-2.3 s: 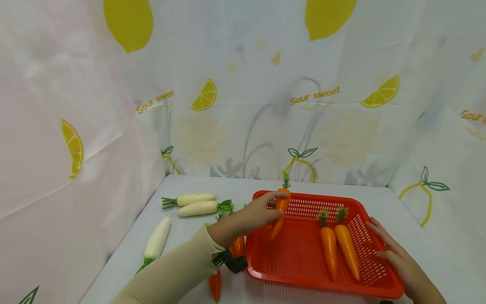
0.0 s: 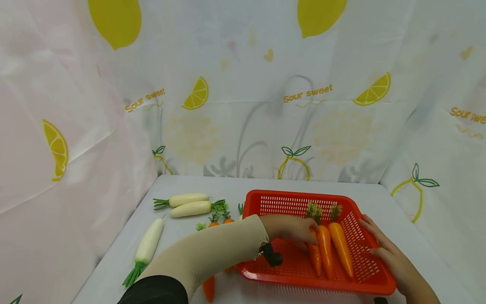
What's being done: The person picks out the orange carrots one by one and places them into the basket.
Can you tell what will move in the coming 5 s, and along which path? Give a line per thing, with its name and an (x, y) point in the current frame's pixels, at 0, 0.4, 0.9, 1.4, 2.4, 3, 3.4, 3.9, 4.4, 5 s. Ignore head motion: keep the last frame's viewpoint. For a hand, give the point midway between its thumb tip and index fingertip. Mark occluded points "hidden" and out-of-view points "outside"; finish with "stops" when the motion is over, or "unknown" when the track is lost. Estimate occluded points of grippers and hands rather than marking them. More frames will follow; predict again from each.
orange carrot: (208, 284) (208, 284) (208, 284) (208, 284) (208, 284) (208, 284) (208, 284) (208, 284) (208, 284) (189, 269)
left hand: (315, 241) (316, 237) (312, 231) (311, 212) (252, 220) (216, 226) (198, 230) (197, 236) (201, 242) (205, 248)

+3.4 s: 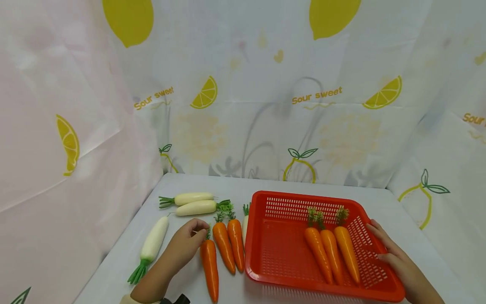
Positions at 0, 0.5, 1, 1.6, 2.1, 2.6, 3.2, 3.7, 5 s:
orange carrot: (210, 269) (210, 269) (210, 269) (206, 267) (206, 268) (204, 267) (203, 269) (201, 267) (208, 239)
left hand: (204, 229) (202, 235) (206, 241) (210, 247) (212, 248) (211, 248) (207, 248) (206, 245) (208, 213)

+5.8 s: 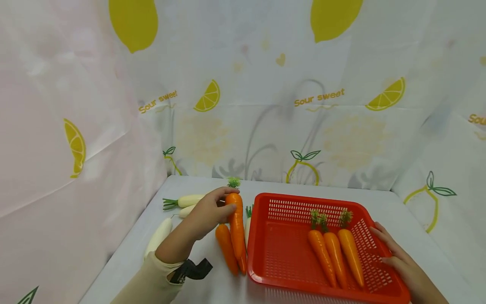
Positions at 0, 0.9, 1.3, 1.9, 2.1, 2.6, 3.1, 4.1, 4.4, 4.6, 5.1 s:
orange carrot: (236, 224) (255, 219) (267, 222) (281, 227) (284, 228) (294, 235) (303, 242) (308, 257) stops
left hand: (233, 200) (256, 196) (270, 202) (285, 208) (288, 210) (297, 219) (304, 230) (305, 243) (305, 243) (306, 242) (311, 239)

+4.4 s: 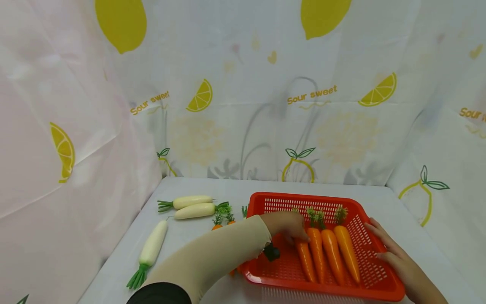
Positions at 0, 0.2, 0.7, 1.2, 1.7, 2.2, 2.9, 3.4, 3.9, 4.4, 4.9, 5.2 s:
orange carrot: (217, 227) (217, 227) (217, 227) (217, 227) (217, 227) (217, 227) (217, 227) (217, 227) (217, 227) (217, 227) (217, 227) (223, 249)
left hand: (301, 241) (302, 240) (307, 236) (306, 232) (302, 221) (299, 206) (261, 212) (240, 219) (220, 223) (213, 227) (216, 229) (219, 229)

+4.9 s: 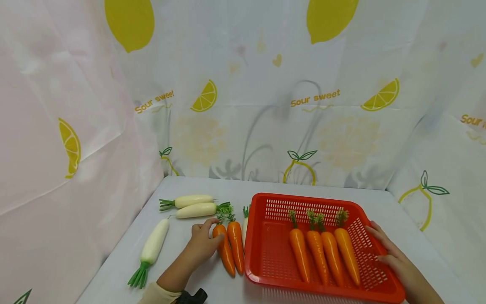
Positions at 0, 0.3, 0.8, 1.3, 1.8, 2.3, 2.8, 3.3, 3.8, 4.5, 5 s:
orange carrot: (224, 248) (225, 248) (225, 249) (224, 250) (222, 249) (220, 249) (219, 247) (219, 237) (229, 223) (259, 227) (275, 237)
left hand: (218, 229) (220, 229) (223, 232) (222, 233) (220, 232) (218, 232) (216, 229) (215, 219) (227, 205) (260, 208) (278, 221)

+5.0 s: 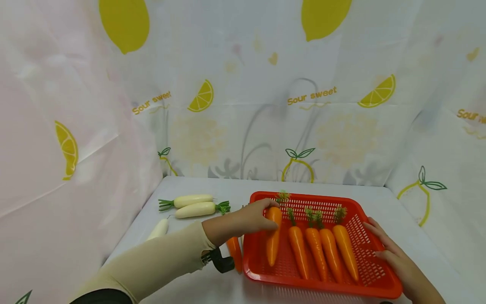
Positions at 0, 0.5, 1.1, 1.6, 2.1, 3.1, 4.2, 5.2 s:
orange carrot: (273, 235) (279, 241) (280, 243) (284, 246) stops
left hand: (276, 219) (282, 228) (281, 230) (282, 237) (289, 237) (283, 220) (249, 195) (225, 215)

